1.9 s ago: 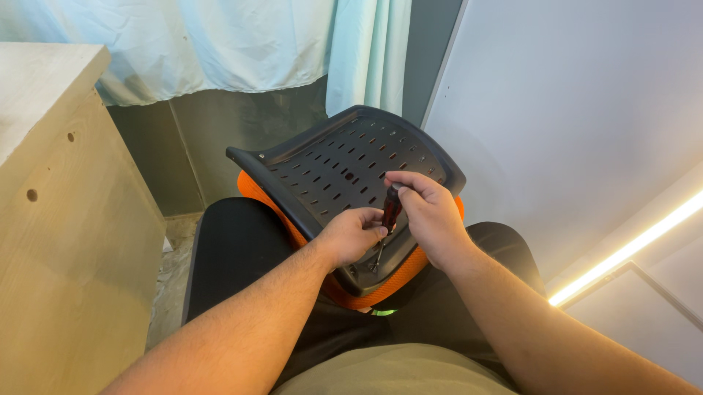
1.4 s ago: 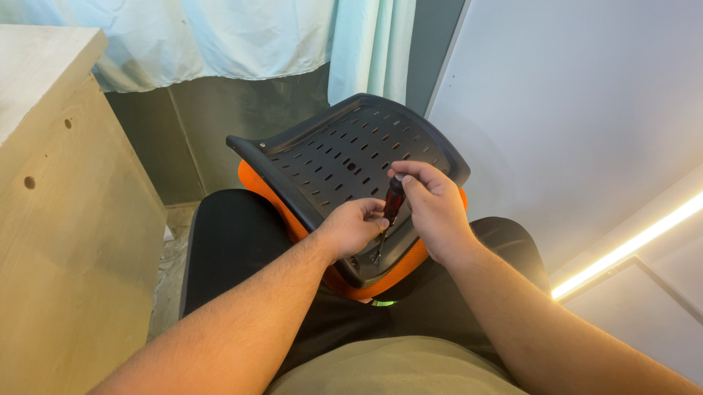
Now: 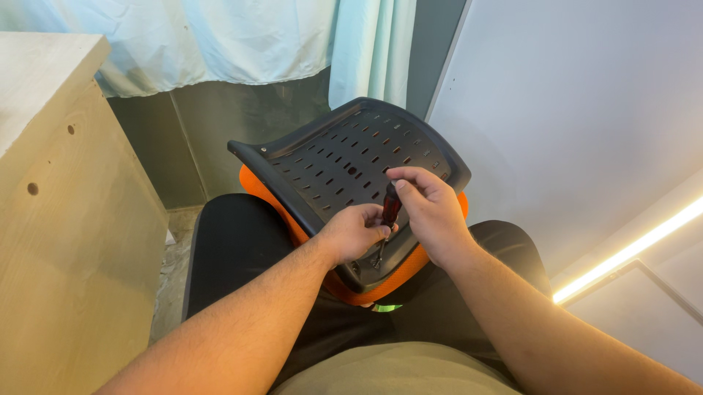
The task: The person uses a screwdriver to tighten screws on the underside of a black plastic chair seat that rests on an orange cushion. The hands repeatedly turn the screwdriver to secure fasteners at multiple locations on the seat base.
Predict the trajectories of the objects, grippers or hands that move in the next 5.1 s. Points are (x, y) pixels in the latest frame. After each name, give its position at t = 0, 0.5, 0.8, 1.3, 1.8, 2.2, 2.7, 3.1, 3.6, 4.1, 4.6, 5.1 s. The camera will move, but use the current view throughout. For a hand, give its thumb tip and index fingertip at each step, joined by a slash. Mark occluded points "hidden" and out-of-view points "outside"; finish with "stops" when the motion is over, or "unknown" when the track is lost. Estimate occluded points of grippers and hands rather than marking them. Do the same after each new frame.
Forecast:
left hand: (392, 230)/(395, 221) (393, 231)/(394, 226) (389, 233)/(391, 226) (391, 231)/(391, 227) (392, 227)/(392, 219) (390, 228)/(390, 218) (391, 228)/(393, 221) (390, 225)/(392, 214) (393, 220)/(392, 213) (404, 223)/(401, 209) (391, 222)/(396, 216) (393, 226)/(396, 214)
right hand: (401, 184)/(390, 176) (401, 183)/(387, 177) (394, 186)/(384, 177) (400, 184)/(386, 174) (402, 181)/(387, 170) (398, 180)/(389, 170) (398, 183)/(389, 171) (397, 185)/(391, 172) (400, 180)/(392, 170) (413, 176)/(399, 165) (409, 179)/(400, 165) (401, 183)/(394, 170)

